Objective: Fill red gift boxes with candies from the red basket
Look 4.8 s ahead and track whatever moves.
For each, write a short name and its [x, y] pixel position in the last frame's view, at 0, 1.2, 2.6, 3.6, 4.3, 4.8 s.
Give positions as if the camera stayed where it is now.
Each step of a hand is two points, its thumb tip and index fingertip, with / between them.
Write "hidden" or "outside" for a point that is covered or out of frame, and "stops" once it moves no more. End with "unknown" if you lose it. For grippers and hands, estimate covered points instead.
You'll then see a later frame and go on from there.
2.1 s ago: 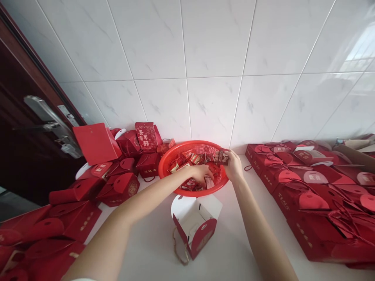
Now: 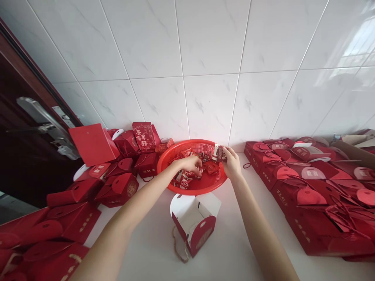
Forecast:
left hand: [200, 178]/[199, 172] [198, 171]/[200, 170] [183, 186]/[188, 184] [174, 161]/[184, 155] [183, 159]/[187, 150] [180, 165]/[187, 168]

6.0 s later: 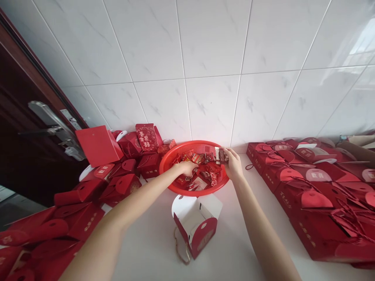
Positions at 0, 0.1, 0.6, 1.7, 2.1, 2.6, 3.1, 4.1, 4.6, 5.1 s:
left hand: [189, 177]/[198, 170] [189, 178]/[198, 172] [196, 174]/[199, 169] [194, 171]/[196, 171] [196, 174]/[198, 172] [208, 154]/[211, 151] [209, 154]/[218, 152] [184, 168]/[191, 168] [205, 168]/[209, 165] [210, 183]/[216, 179]
right hand: [222, 148]/[221, 149] [222, 148]/[221, 149] [222, 148]/[221, 149] [222, 148]/[221, 148] [222, 148]/[220, 148] [220, 148]/[219, 149] [215, 153]/[219, 149] stops

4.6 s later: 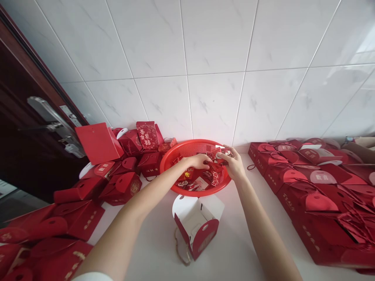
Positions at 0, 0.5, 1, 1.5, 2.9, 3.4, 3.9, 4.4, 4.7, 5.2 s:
left hand: [206, 167]/[210, 165] [211, 182]/[217, 179] [195, 165]/[195, 166] [198, 168]/[202, 172] [199, 169]/[206, 167] [193, 173]/[205, 167] [201, 167]/[206, 166] [204, 163]/[205, 161] [203, 167]/[205, 164] [209, 152]/[203, 153]
right hand: [218, 152]/[223, 147] [218, 152]/[223, 147] [217, 152]/[222, 148] [216, 154]/[221, 151] [217, 151]/[221, 150] [217, 151]/[221, 151] [217, 151]/[221, 151] [216, 153]/[220, 150] [215, 155]/[219, 151] [214, 153]/[215, 151]

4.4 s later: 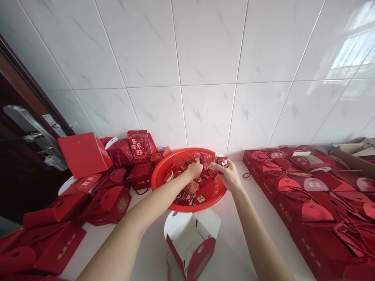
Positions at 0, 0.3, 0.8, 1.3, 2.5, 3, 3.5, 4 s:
red gift box with rope handles: [193, 245] [193, 245] [193, 245] [193, 245] [192, 260] [190, 270] [200, 262] [199, 259]
handful of wrapped candies: [220, 163] [221, 163] [219, 162] [212, 171] [198, 209] [203, 219] [204, 233] [189, 260]
left hand: [199, 173]/[200, 171] [198, 177]/[200, 173] [204, 163]/[197, 164] [195, 182]/[194, 178] [169, 262]/[184, 242] [177, 246]/[186, 251] [176, 257]/[192, 237] [172, 251]/[195, 237]
right hand: [211, 164]/[215, 160] [210, 166]/[214, 161] [208, 165]/[210, 161] [201, 185]/[201, 174] [188, 243]/[190, 221] [197, 258]/[200, 232] [195, 267]/[191, 239] [192, 227]/[190, 228]

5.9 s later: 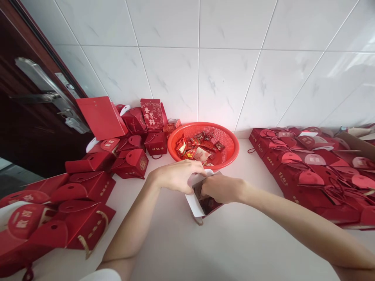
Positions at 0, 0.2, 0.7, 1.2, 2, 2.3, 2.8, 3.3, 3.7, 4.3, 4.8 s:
red gift box with rope handles: [205, 199] [206, 200] [208, 200] [210, 199] [211, 195] [211, 196] [212, 198] [213, 199] [216, 201] stops
handful of wrapped candies: [207, 203] [207, 203] [208, 192] [212, 200] [212, 200] [212, 200] hidden hidden hidden hidden hidden
left hand: [190, 191]/[209, 179] [191, 192]/[209, 180] [193, 194]/[216, 181] [193, 194]/[212, 181] [203, 195]/[208, 173] [198, 189]/[210, 178] [201, 191]/[208, 185] [212, 189]/[211, 189] [216, 197]/[215, 192] [205, 187]/[209, 176] [200, 183]/[204, 171]
right hand: [218, 194]/[215, 203] [220, 197]/[219, 208] [216, 215]/[217, 220] [232, 198]/[216, 194] [229, 210]/[230, 207] [224, 207]/[231, 204] [223, 200]/[225, 201] [219, 192]/[220, 179] [227, 183]/[220, 188] [221, 194]/[220, 195] [230, 184]/[228, 189]

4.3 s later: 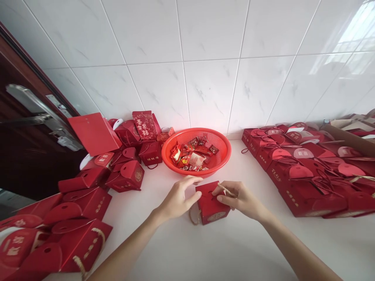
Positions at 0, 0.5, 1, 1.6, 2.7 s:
red gift box with rope handles: [212, 203] [213, 204] [226, 193] [241, 180] [237, 195]
left hand: [200, 192]/[204, 181] [193, 189]/[198, 176] [225, 176]/[227, 149] [240, 188]/[226, 154] [232, 189]/[228, 190]
right hand: [215, 197]/[214, 199] [222, 187]/[222, 192] [218, 171]/[225, 179] [236, 154]/[241, 160] [238, 179]/[243, 180]

